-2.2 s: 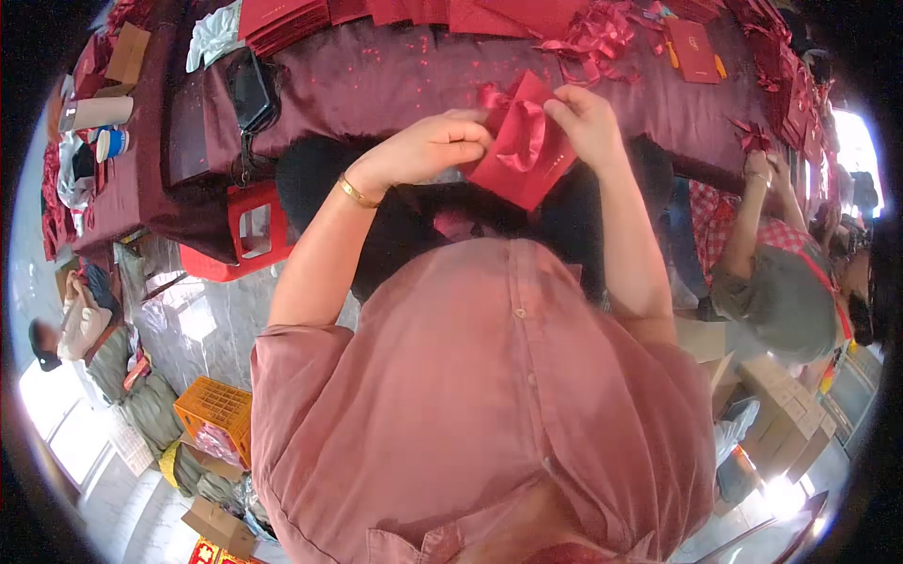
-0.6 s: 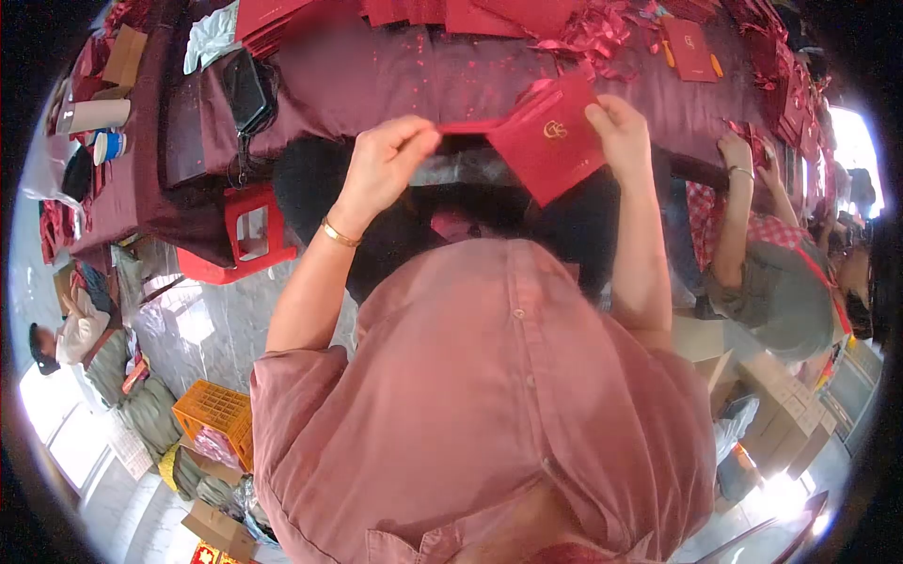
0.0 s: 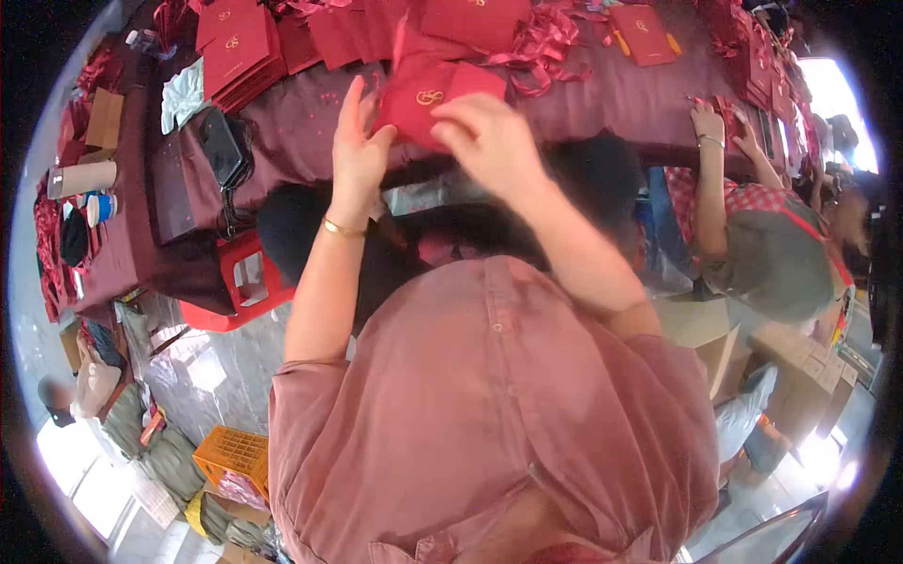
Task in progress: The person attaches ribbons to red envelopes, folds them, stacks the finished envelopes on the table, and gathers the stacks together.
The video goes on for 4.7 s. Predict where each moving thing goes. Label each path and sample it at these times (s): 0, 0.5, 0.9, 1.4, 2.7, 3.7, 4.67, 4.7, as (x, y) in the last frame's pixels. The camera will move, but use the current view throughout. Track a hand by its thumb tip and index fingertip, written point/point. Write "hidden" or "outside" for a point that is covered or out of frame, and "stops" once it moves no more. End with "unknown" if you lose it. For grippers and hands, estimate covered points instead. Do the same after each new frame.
red paper gift bag: (435, 102) (420, 118) (420, 118) (420, 118) (414, 123) (413, 114) (425, 128) (425, 129)
red satin ribbon: (418, 103) (403, 85) (403, 85) (403, 85) (356, 95) (446, 98) (437, 100) (436, 101)
left hand: (396, 127)/(362, 83) (367, 128)/(349, 111) (384, 132)/(367, 115) (388, 134)/(373, 117) (375, 146)/(372, 139) (376, 149)/(378, 139) (395, 124)/(377, 107) (395, 126)/(377, 110)
right hand: (443, 127)/(444, 112) (703, 51)/(702, 51) (702, 108)/(706, 107) (697, 110)/(698, 104) (458, 93)/(456, 87) (391, 127)/(391, 110) (494, 59)/(486, 62) (498, 55)/(490, 56)

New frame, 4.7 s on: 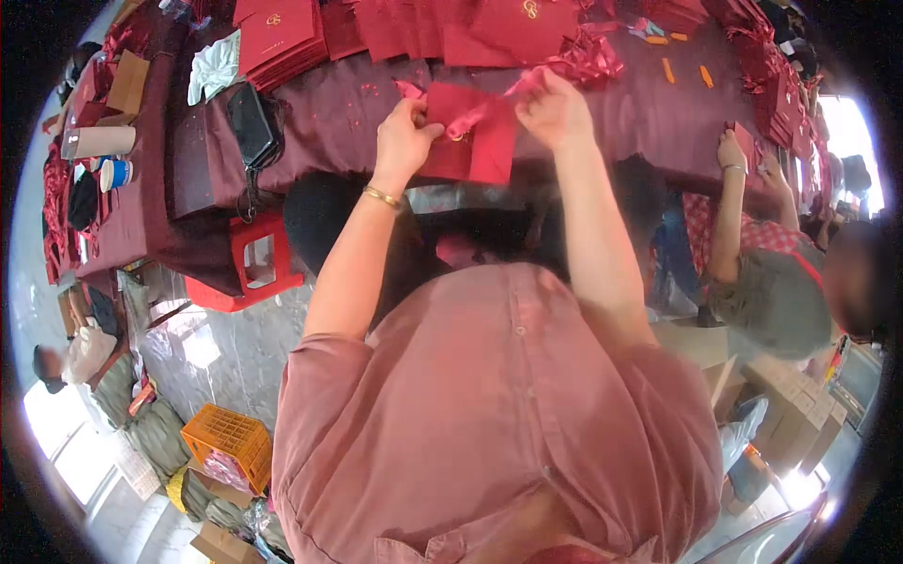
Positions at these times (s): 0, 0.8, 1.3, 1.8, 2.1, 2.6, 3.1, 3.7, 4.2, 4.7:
red paper gift bag: (468, 134) (464, 144) (462, 147) (464, 154) (467, 155) (473, 148) (485, 161) (508, 167) stops
red satin ribbon: (487, 109) (513, 159) (480, 176) (477, 176) (474, 175) (478, 171) (490, 132) (503, 148) (500, 146) (513, 145)
left hand: (437, 127)/(420, 108) (440, 134)/(431, 116) (449, 134)/(442, 122) (453, 142)/(447, 133) (452, 146)/(447, 136) (452, 151)/(460, 124) (448, 139)/(447, 117) (449, 158)/(460, 151) (454, 183)/(461, 169) (443, 163)/(440, 158)
right hand: (548, 71)/(539, 71) (544, 80)/(541, 89) (475, 125)/(482, 126) (476, 130)/(488, 129) (472, 131)/(478, 128) (471, 119)/(476, 124) (511, 116)/(509, 110) (533, 129)/(532, 124) stops

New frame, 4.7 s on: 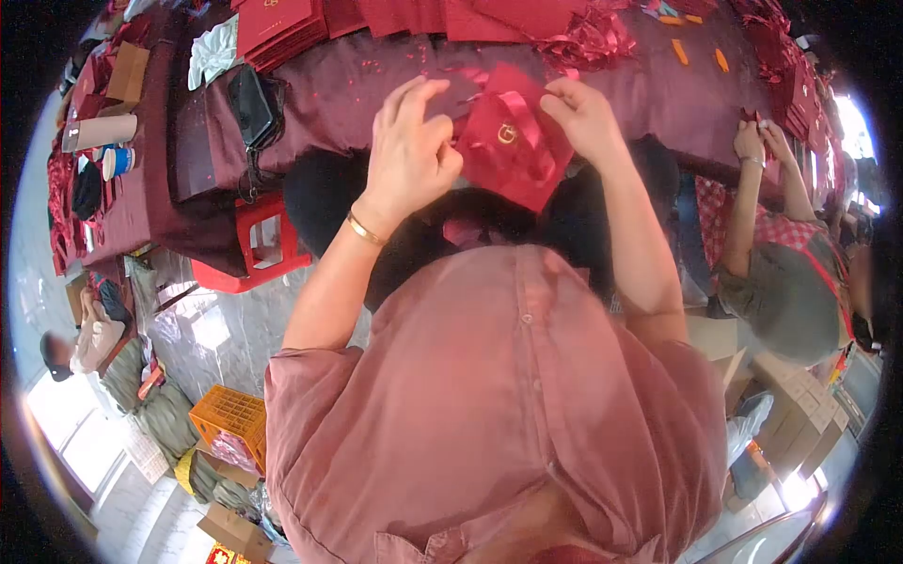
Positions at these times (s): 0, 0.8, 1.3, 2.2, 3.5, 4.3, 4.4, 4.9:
red paper gift bag: (512, 138) (520, 147) (486, 99) (435, 127) (456, 83) hidden hidden hidden
red satin ribbon: (519, 120) (460, 103) (458, 62) (395, 82) hidden hidden hidden hidden
stack of red paper gift bags: (531, 13) (531, 13) (531, 13) outside outside (443, 96) (443, 97) (470, 72)
left hand: (443, 137)/(440, 131) (412, 99)/(409, 93) (435, 99)/(440, 88) (383, 130)/(390, 117) (411, 95)/(429, 90) (434, 98)/(449, 90) (439, 102)/(448, 91) (467, 107)/(479, 101)
right hand: (539, 99)/(542, 96) (549, 106)/(548, 100) (526, 78)/(526, 77) (554, 17)/outside (544, 11)/outside (486, 162)/(464, 135) (487, 153)/(479, 117) (517, 70)/(528, 30)

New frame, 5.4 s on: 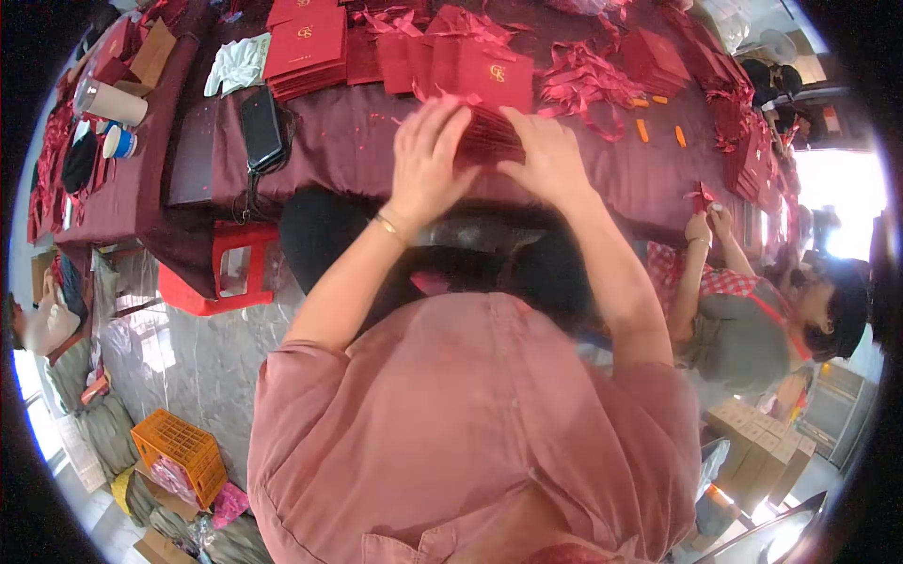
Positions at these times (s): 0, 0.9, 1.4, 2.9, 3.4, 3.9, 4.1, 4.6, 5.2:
stack of red paper gift bags: (483, 138) (497, 142) (498, 163) (488, 153) (433, 90) (449, 154) (453, 150) stops
red paper gift bag: hidden hidden hidden (470, 67) (477, 51) (468, 62) (463, 41) (454, 121) hidden
red paper gift bag: hidden hidden hidden hidden hidden hidden (447, 66) (447, 66) (470, 80)
left hand: (472, 165)/(469, 110) (479, 151)/(473, 79) (467, 153)/(472, 145) (471, 150)/(476, 135) (380, 118)/(369, 89) (423, 159)/(432, 148) (428, 158)/(436, 140) (428, 152)/(435, 116) (422, 152)/(432, 132)
right hand: (506, 164)/(509, 110) (526, 154)/(534, 126) (528, 109)/(524, 102) (511, 144)/(500, 131) (508, 88)/(520, 85) (502, 64)/(512, 63) (484, 73)/(491, 66) (459, 123)/(462, 112) (488, 87)/(511, 72)

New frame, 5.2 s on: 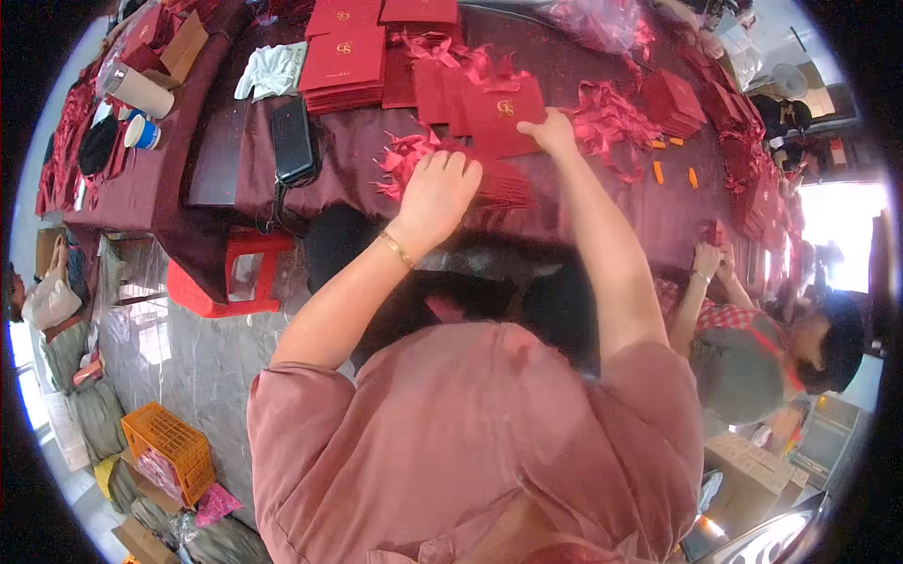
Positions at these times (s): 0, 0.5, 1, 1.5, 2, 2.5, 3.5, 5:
stack of red paper gift bags: (483, 183) (485, 187) (485, 175) (483, 173) (483, 174) (481, 164) (480, 161) (496, 166)
red paper gift bag: (505, 117) (478, 154) hidden hidden hidden hidden hidden hidden
red paper gift bag: (459, 106) (459, 106) (484, 97) (504, 61) (478, 142) hidden hidden hidden
red paper gift bag: (430, 93) (430, 93) (430, 93) (430, 93) (430, 93) (450, 77) hidden hidden
red paper gift bag: (399, 79) (399, 79) (399, 79) (399, 79) (399, 79) (399, 79) (399, 79) (493, 125)
left hand: (457, 186)/(469, 168) (465, 184)/(474, 158) (458, 185)/(466, 163) (459, 187)/(468, 163) (456, 180)/(468, 158) (457, 176)/(468, 157) (461, 178)/(469, 153) (469, 151)/(490, 110)
right hand: (519, 124)/(541, 109) (479, 162)/(471, 149) (498, 120)/(531, 104) (535, 80)/(538, 65) (489, 150)/(483, 151) (476, 97)/(496, 91) (475, 83)/(474, 87) (497, 122)/(493, 123)

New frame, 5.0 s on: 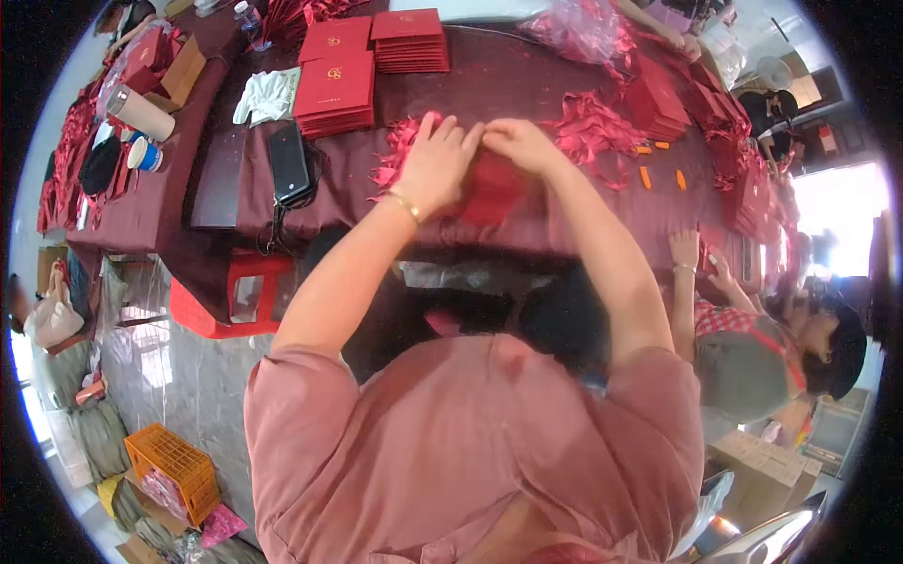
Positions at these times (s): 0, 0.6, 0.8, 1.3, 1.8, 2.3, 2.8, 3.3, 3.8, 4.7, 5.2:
stack of red paper gift bags: (483, 180) (504, 164) (508, 165) (505, 159) (500, 157) (509, 169) (727, 187) (746, 196) (741, 154) (721, 144) (703, 156)
left hand: (457, 168)/(474, 127) (477, 165)/(489, 128) (485, 171)/(503, 121) (478, 152)/(487, 131) (474, 163)/(482, 138) (494, 176)/(510, 137) (439, 170)/(433, 141) (514, 210)/(514, 184) (536, 218)/(538, 198) stops
right hand: (482, 139)/(478, 139) (513, 166)/(532, 132) (560, 145)/(549, 129) (519, 156)/(539, 122) (493, 171)/(507, 140) (510, 187)/(518, 155) (739, 200)/(735, 201) (752, 205)/(762, 221) (749, 169)/(760, 170) (730, 166)/(733, 159) (705, 177)/(707, 170)

